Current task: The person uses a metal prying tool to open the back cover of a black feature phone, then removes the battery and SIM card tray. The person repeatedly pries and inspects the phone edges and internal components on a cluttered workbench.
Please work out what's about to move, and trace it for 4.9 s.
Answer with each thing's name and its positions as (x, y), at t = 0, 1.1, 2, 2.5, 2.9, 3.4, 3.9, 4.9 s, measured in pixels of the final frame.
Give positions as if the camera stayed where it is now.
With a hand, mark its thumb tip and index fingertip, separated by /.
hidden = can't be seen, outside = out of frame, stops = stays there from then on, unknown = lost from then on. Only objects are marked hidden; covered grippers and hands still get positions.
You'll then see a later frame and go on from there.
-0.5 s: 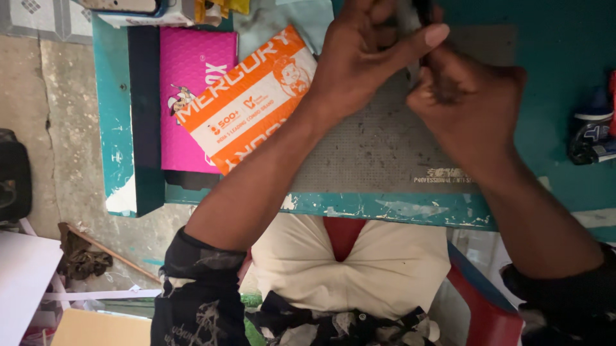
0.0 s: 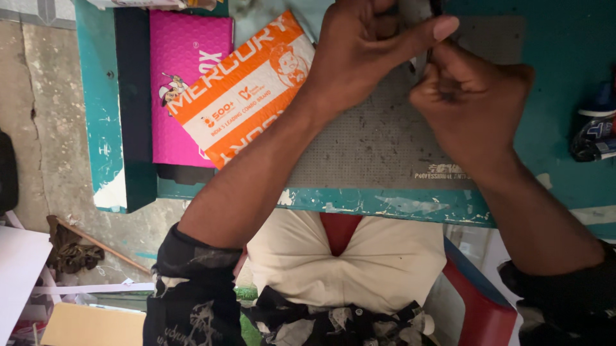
black feature phone: (419, 24) (404, 44) (415, 98) (416, 101) (418, 102) (415, 111) (412, 115) (411, 108)
left hand: (439, 29)/(412, 38) outside (454, 56)/(449, 67) (455, 66)/(445, 64) (459, 63)/(445, 72) (450, 81)/(443, 75) (450, 87)/(437, 74) (452, 75)/(438, 72)
right hand: (426, 67)/(421, 41) (411, 102)/(425, 81) (429, 105)/(447, 82) (392, 130)/(413, 109) (409, 128)/(438, 101) (398, 116)/(427, 109) (398, 109)/(423, 110) (396, 111)/(424, 102)

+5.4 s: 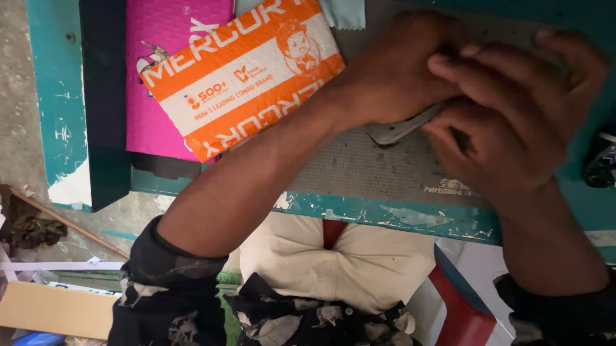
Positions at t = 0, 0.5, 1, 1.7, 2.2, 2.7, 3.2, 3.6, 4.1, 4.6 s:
black feature phone: (430, 112) (428, 111) (428, 98) (430, 102) (427, 101) (424, 55) (422, 40) (432, 54) (436, 60) (435, 75)
metal prying tool: hidden hidden hidden hidden hidden (509, 118) (577, 66) (542, 87) (543, 93) (535, 86)
left hand: (473, 77)/(456, 65) (464, 77)/(457, 62) (477, 71)/(477, 77) (482, 54)/(461, 86) (476, 49)/(475, 72) outside outside (490, 1)/outside (496, 13)/outside (498, 45)/(491, 2)
right hand: (419, 118)/(447, 113) (415, 119)/(451, 109) (423, 124)/(445, 94) (414, 114)/(448, 93) (415, 95)/(449, 92) (509, 89)/(547, 74) (559, 66)/(543, 63) (552, 67)/(537, 95) (540, 94)/(530, 91) (527, 84)/(517, 83)

